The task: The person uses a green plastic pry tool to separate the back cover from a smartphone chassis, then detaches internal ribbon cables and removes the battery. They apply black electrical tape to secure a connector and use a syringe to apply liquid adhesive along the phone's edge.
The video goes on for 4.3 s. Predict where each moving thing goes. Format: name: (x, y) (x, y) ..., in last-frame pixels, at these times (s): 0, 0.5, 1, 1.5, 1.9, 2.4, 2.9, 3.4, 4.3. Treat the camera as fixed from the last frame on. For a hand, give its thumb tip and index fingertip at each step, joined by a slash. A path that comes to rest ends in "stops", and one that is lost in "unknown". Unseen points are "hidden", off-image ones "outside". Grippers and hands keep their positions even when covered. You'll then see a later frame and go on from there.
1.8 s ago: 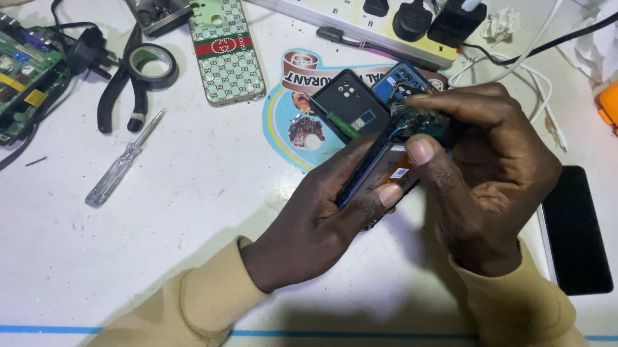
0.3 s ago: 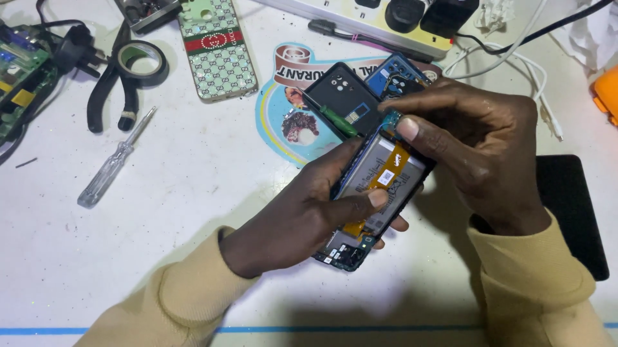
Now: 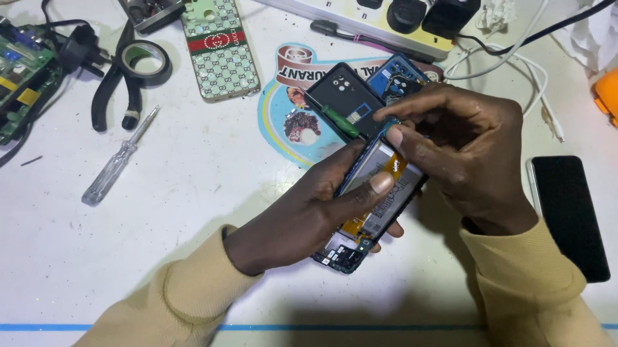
opened smartphone with exposed battery and orange ribbon cable: (377, 193) (369, 187) (351, 150) (329, 132) (265, 86) (365, 153) (358, 139) (340, 148) (364, 145)
left hand: (388, 178)/(404, 141) (371, 161)/(394, 136) (351, 133)/(372, 113) (334, 117)/(348, 91) (254, 73)/(252, 30) (344, 142)/(389, 133) (360, 159)/(356, 117) (339, 140)/(353, 103) (361, 173)/(355, 128)
right hand: (387, 130)/(388, 119) (387, 129)/(381, 109) unknown

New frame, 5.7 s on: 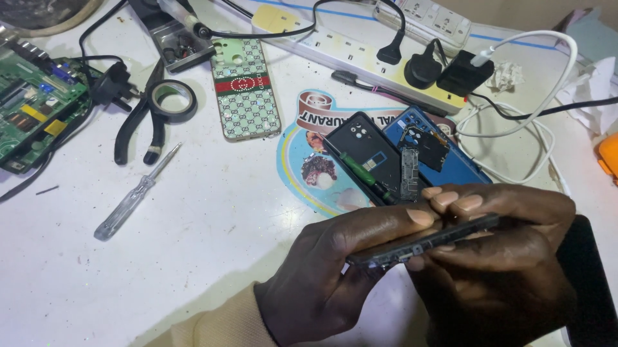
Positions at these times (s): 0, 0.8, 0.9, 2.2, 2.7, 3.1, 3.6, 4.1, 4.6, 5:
opened smartphone with exposed battery and orange ribbon cable: (423, 243) (400, 212) (392, 224) (346, 208) (373, 215) (380, 229) (386, 226) (380, 237) (319, 192) (337, 187)
left hand: (398, 264)/(412, 218) (394, 226)/(391, 181) (390, 213)/(390, 167) (354, 181)/(346, 138) (364, 190)/(371, 154) (367, 195)/(373, 169) (372, 208)/(379, 176) (371, 198)/(376, 170) (329, 157)/(311, 127) (289, 129)/(308, 95)
right hand: (402, 247)/(439, 249) (409, 213)/(456, 195) (403, 201)/(442, 182) (397, 178)/(397, 141) (386, 198)/(391, 179) (389, 208)/(404, 195) (390, 203)/(411, 192) (405, 210)/(413, 193) (330, 231)/(365, 156) (335, 230)/(360, 171)

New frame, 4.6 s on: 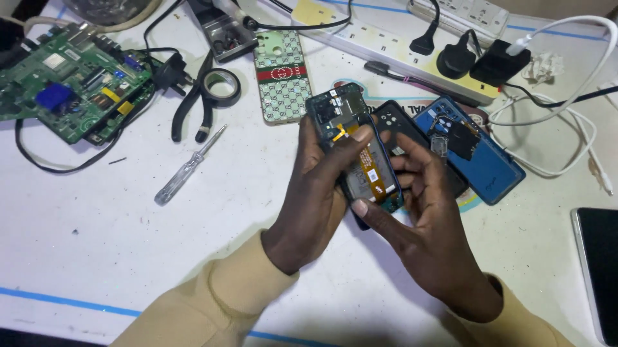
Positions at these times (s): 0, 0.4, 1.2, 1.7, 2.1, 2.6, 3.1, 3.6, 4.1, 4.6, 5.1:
opened smartphone with exposed battery and orange ribbon cable: (358, 154) (371, 158) (344, 230) stops
roll of black electrical tape: (220, 87) (220, 87) (341, 115) (385, 166) (379, 175) (376, 176) (384, 184) (391, 175) (399, 162) (398, 164) (405, 162)
left hand: (364, 135)/(348, 109) (333, 103)/(346, 81) (315, 107)/(318, 113) (368, 143)/(393, 147) (370, 136)/(395, 158) (381, 147)/(398, 155) (394, 161)/(394, 173) (390, 159)/(401, 147) (418, 190)/(409, 161) (418, 192)/(390, 177) (408, 197)/(417, 172)
right hand: (360, 207)/(395, 140) (365, 207)/(390, 156) (361, 235)/(369, 169) (401, 193)/(422, 159) (408, 185)/(415, 171) (413, 194)/(416, 178) (413, 191)/(424, 197) (443, 164)/(453, 164) (433, 164)/(436, 160) (438, 170)/(445, 173) (426, 177)/(457, 172)

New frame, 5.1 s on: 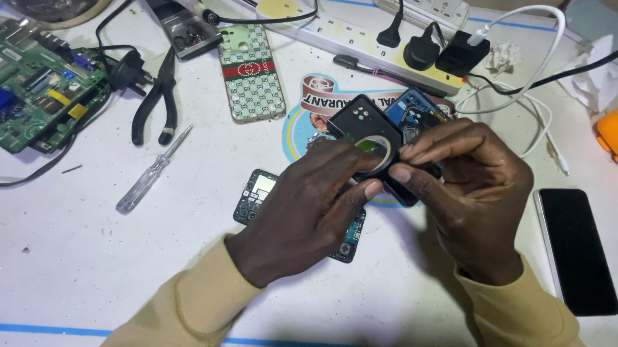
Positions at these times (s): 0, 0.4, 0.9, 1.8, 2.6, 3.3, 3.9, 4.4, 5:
opened smartphone with exposed battery and orange ribbon cable: (270, 196) (270, 196) (270, 196) (270, 196) (270, 196) (270, 196) (309, 230) (313, 238) (313, 238)
roll of black electrical tape: (372, 154) (366, 147) (379, 147) (386, 140) (416, 160) (254, 117) stops
short strip of black tape: hidden hidden hidden hidden hidden (388, 168) (355, 173) (349, 169) (331, 178)
left hand: (375, 188)/(384, 164) (376, 172)/(377, 157) (393, 176)/(396, 158) (396, 169)/(395, 156) (427, 190)/(435, 194) (274, 142)/(270, 125) (274, 194)/(281, 169) (316, 181)/(324, 167) (318, 183)/(286, 208)
right hand: (394, 168)/(422, 161) (395, 167)/(429, 166) (403, 155)/(417, 148) (405, 155)/(423, 144) (431, 152)/(481, 152) (388, 154)/(404, 138) (365, 174)/(350, 175) (352, 176)/(342, 171) (334, 188)/(325, 177)

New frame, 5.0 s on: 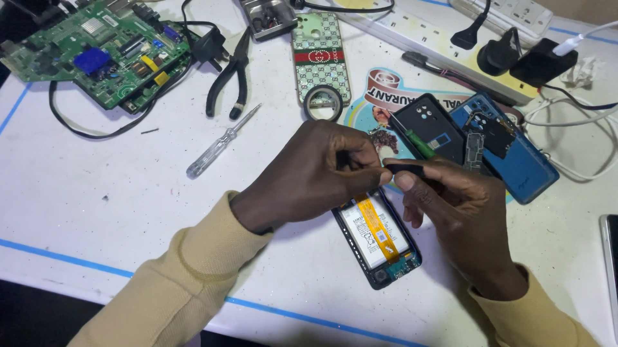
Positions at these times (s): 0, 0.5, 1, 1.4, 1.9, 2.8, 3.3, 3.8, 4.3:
short strip of black tape: (404, 169) (394, 170) (380, 178) (371, 184) stops
left hand: (393, 171)/(359, 191) (367, 187)/(370, 184) (349, 190)/(346, 190) (337, 191)/(349, 193) (354, 190)/(343, 191) (346, 186)/(340, 192) (350, 192)/(344, 193) (341, 184)/(346, 179) (351, 193)/(346, 178)
right hand: (401, 180)/(390, 169) (407, 172)/(412, 171) (394, 181)/(397, 178) (370, 186)/(382, 192) (370, 182)/(380, 189) (366, 184)/(382, 189) (364, 187)/(378, 189) (359, 187)/(378, 187) (375, 187)/(375, 183)

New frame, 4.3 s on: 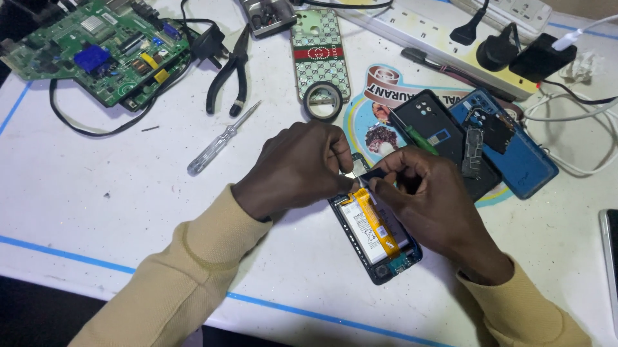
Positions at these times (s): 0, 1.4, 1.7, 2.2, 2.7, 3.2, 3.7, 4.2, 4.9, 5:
opened smartphone with exposed battery and orange ribbon cable: (371, 220) (368, 220) (367, 219) (368, 219) (366, 216) (375, 191) (383, 176) (397, 186) stops
short strip of black tape: (372, 176) (372, 178) (371, 178) (368, 178) (368, 176) (380, 157) (383, 141) (399, 154) stops
left hand: (350, 188)/(345, 174) (363, 188)/(346, 163) (346, 186)/(338, 156) (355, 190)/(335, 159) (347, 184)/(332, 159) (364, 158)/(340, 147) (375, 151)/(365, 127) (384, 170)/(391, 144) (381, 170)/(392, 148) (382, 170)/(394, 149)
right hand: (374, 183)/(374, 179) (369, 188)/(372, 181) (371, 187)/(376, 182) (370, 188)/(373, 170) (351, 257)/(382, 163) (371, 233)/(410, 130) (388, 200)/(416, 125) (410, 173)/(423, 146) stops

